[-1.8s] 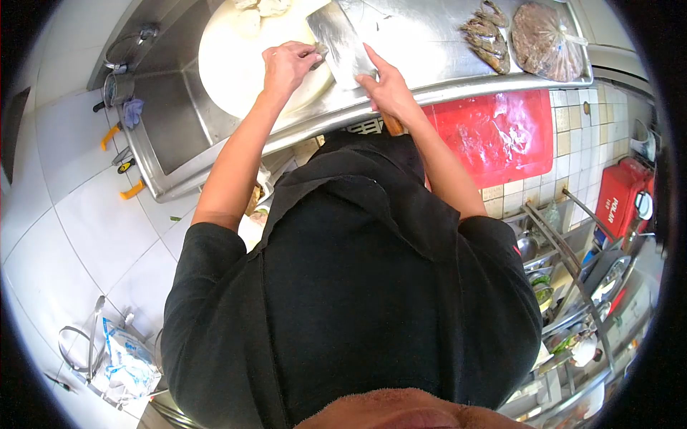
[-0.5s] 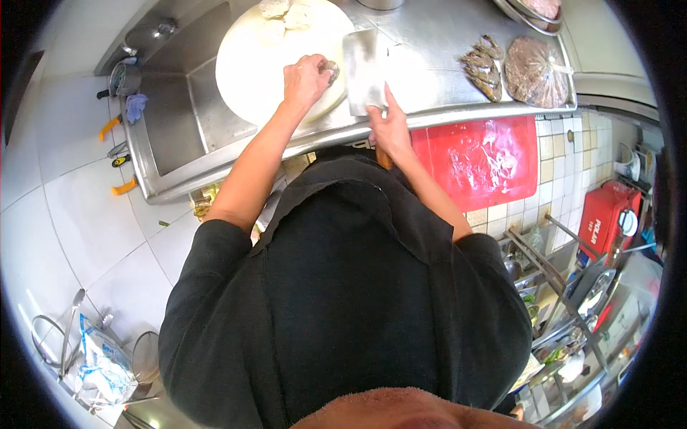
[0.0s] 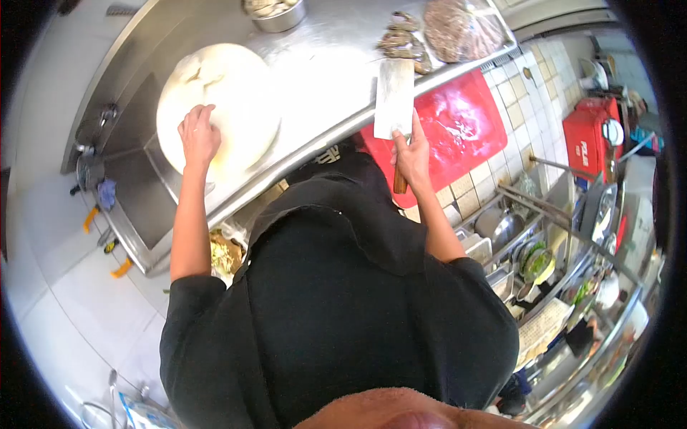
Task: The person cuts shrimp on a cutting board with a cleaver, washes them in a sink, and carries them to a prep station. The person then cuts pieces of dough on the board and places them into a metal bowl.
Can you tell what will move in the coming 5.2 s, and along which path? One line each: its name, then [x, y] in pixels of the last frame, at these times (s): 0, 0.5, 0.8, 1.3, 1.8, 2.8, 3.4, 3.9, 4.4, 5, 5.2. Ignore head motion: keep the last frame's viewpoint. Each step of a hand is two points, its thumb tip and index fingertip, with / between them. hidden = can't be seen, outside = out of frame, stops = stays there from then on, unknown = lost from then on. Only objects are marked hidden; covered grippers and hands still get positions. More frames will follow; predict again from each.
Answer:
steel cleaver with wooden handle: [394, 99] [452, 128] [446, 126] [330, 115] [290, 127] [258, 125] [291, 119] [272, 127] [261, 130] [256, 131] [253, 134]
pair of raw grey shrimp: [226, 125] [202, 140] stops
pair of raw grey shrimp: [406, 51] [411, 49] [415, 45] [245, 105] [251, 113] [221, 128] [244, 125] [233, 127] [228, 129] stops
left hand: [213, 122]/[214, 105] [418, 72]/[424, 65] [413, 58]/[412, 39] [251, 112]/[242, 109] [259, 119]/[247, 118] [223, 128]/[218, 126] [252, 136]/[254, 127] [240, 141]/[244, 132] [238, 145]/[241, 135] stops
right hand: [397, 132]/[414, 108] [444, 156]/[463, 142] [439, 155]/[459, 141] [357, 145]/[357, 111] [316, 152]/[314, 116] [294, 140]/[273, 112] [323, 139]/[310, 106] [310, 139]/[289, 110] [299, 142]/[278, 116] [290, 142]/[272, 114] [294, 146]/[268, 119]

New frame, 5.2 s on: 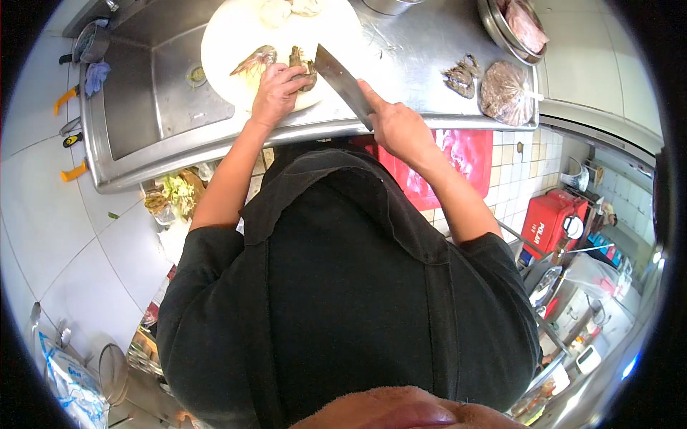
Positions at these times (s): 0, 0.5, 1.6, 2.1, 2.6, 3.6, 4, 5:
steel cleaver with wooden handle: [342, 85] [371, 89] [383, 80] [375, 65] [372, 59] [366, 59] [369, 64] [378, 77]
pair of raw grey shrimp: [303, 64] [303, 77] [346, 66] [348, 63] stops
left hand: [296, 87]/[309, 80] [294, 85]/[302, 75] [335, 76]/[335, 57] [335, 70]/[336, 56] [336, 68]/[338, 56] [329, 68]/[335, 57] [329, 69]/[334, 58] [336, 65]/[336, 55]
right hand: [378, 119]/[366, 80] [389, 121]/[394, 87] [391, 115]/[399, 88] [386, 100]/[392, 73] [384, 89]/[389, 63] [378, 92]/[382, 67] [388, 91]/[386, 65] [396, 108]/[395, 81]

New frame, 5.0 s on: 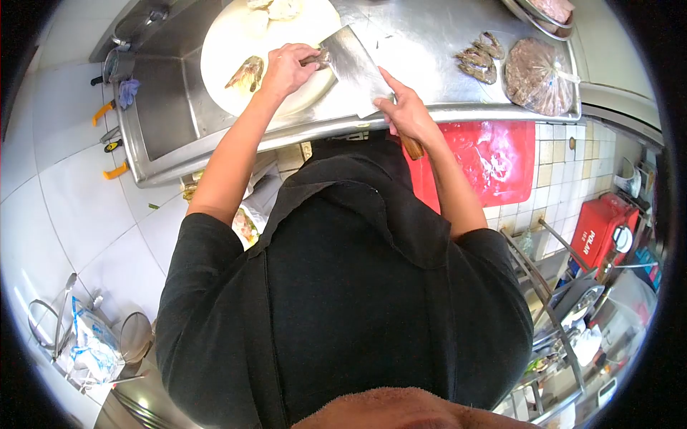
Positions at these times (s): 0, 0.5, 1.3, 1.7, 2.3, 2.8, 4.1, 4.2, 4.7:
steel cleaver with wooden handle: [355, 71] [340, 54] [346, 69] [352, 69] [396, 87] [480, 136] [351, 93] [347, 94] [342, 91]
pair of raw grey shrimp: [319, 58] [318, 58] [319, 62] [316, 67] [239, 62] [237, 56] stops
pair of raw grey shrimp: [477, 71] [477, 71] [477, 71] [477, 71] [477, 71] [477, 71] [305, 63] [309, 64] [311, 63]
left hand: [316, 65]/[315, 54] [317, 65]/[314, 53] [314, 63]/[320, 51] [306, 67]/[309, 59] [240, 56]/[239, 47] [477, 68]/[477, 63] [311, 78]/[305, 63] stops
right hand: [377, 102]/[379, 72] [348, 87]/[363, 59] [355, 107]/[370, 79] [362, 110]/[376, 82] [399, 125]/[416, 99] [465, 164]/[488, 154] [371, 132]/[380, 95] [367, 131]/[376, 95] [363, 122]/[370, 82]

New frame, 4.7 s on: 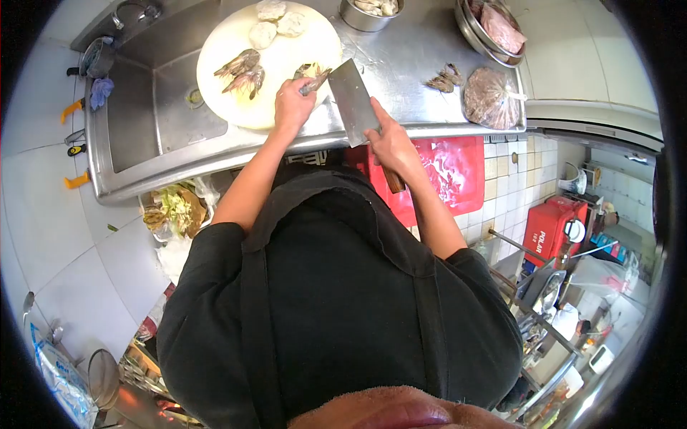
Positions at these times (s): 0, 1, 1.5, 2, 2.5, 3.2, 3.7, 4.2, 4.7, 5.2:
steel cleaver with wooden handle: [352, 102] [337, 88] [367, 87] [366, 94] [350, 96] [351, 98] [349, 91] [370, 91] [364, 102] [357, 83]
pair of raw grey shrimp: [310, 79] [285, 83] [288, 80] [308, 89] [310, 90] [318, 88] [318, 89] [299, 81] [307, 80] [320, 81]
left hand: [313, 93]/[311, 80] [279, 97]/[280, 82] [289, 95]/[290, 80] [313, 81]/[312, 74] [312, 76]/[307, 71] [316, 76]/[311, 72] [317, 78]/[312, 74] [297, 70]/[291, 64] [304, 100]/[305, 89] [317, 88]/[321, 76]
right hand: [370, 129]/[376, 96] [361, 117]/[355, 84] [380, 121]/[388, 94] [378, 126]/[388, 96] [369, 133]/[372, 102] [368, 136]/[372, 105] [374, 130]/[367, 96] [384, 124]/[389, 94] [378, 137]/[384, 109] [367, 115]/[374, 92]

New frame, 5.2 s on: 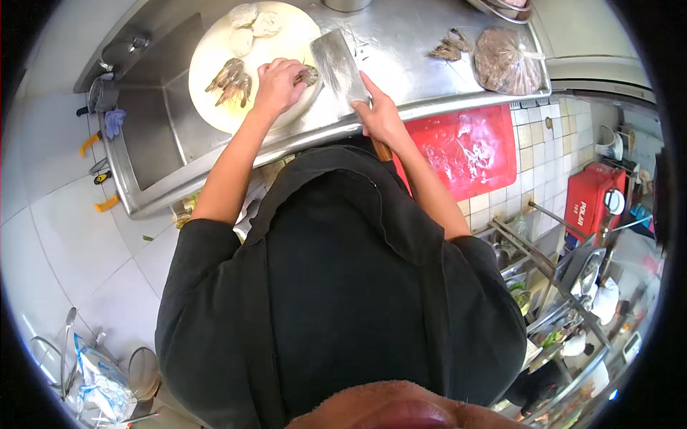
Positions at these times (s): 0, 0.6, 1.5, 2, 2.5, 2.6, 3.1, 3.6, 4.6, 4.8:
steel cleaver with wooden handle: [339, 71] [336, 67] [340, 85] [339, 80] [342, 83] [339, 80] [326, 53] [399, 72] [475, 146] [476, 127]
pair of raw grey shrimp: [307, 75] [306, 76] [307, 75] [306, 76] [307, 73] [308, 73] [309, 76] [297, 82] [254, 86] [254, 86]
pair of raw grey shrimp: [445, 51] [445, 51] [445, 51] [445, 51] [445, 51] [445, 51] [445, 51] [445, 51] [465, 43] [425, 27]
left hand: [303, 84]/[304, 71] [305, 82]/[305, 72] [304, 82]/[305, 73] [304, 82]/[304, 75] [307, 78]/[302, 70] [308, 77]/[302, 70] [309, 79]/[301, 73] [293, 84]/[293, 74] [457, 56]/[456, 41] [424, 26]/[407, 9]
right hand: [355, 104]/[361, 76] [353, 100]/[358, 73] [354, 116]/[359, 90] [368, 101]/[361, 71] [362, 114]/[365, 86] [357, 111]/[360, 83] [326, 87]/[343, 66] [400, 108]/[417, 85] [463, 171]/[481, 164] [465, 154]/[484, 144]

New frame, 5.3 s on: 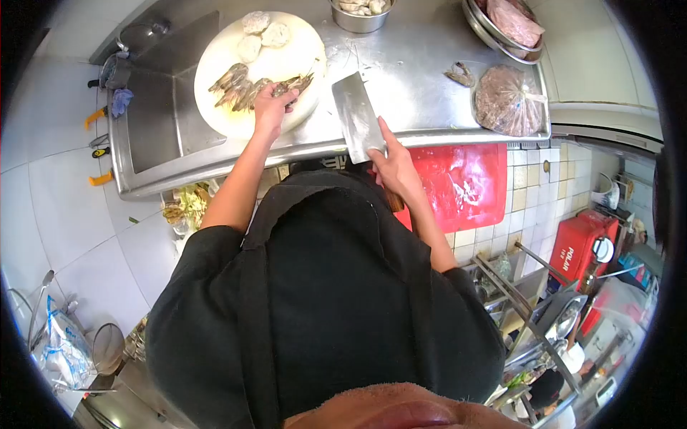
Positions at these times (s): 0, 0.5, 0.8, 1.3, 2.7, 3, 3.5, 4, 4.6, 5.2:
steel cleaver with wooden handle: [357, 117] [326, 112] [321, 113] [303, 99] [340, 88] [331, 78] [335, 104] [328, 94] [336, 103] [321, 73]
pair of raw grey shrimp: [293, 85] [289, 94] [289, 93] [270, 99] [302, 94] [304, 93] [304, 94] [304, 93] [302, 86] [301, 87]
left hand: [294, 91]/[289, 85] [298, 100]/[287, 90] [294, 100]/[283, 89] [275, 107]/[271, 98] [300, 99]/[302, 88] [301, 99]/[301, 90] [302, 98]/[301, 90] [301, 99]/[301, 91] [300, 92]/[298, 84] [301, 91]/[297, 87]
right hand: [373, 152]/[381, 120] [348, 144]/[350, 105] [344, 152]/[343, 113] [333, 132]/[321, 99] [347, 121]/[363, 95] [339, 111]/[352, 85] [345, 138]/[356, 111] [342, 126]/[347, 97] [350, 134]/[356, 107] [319, 104]/[341, 79]

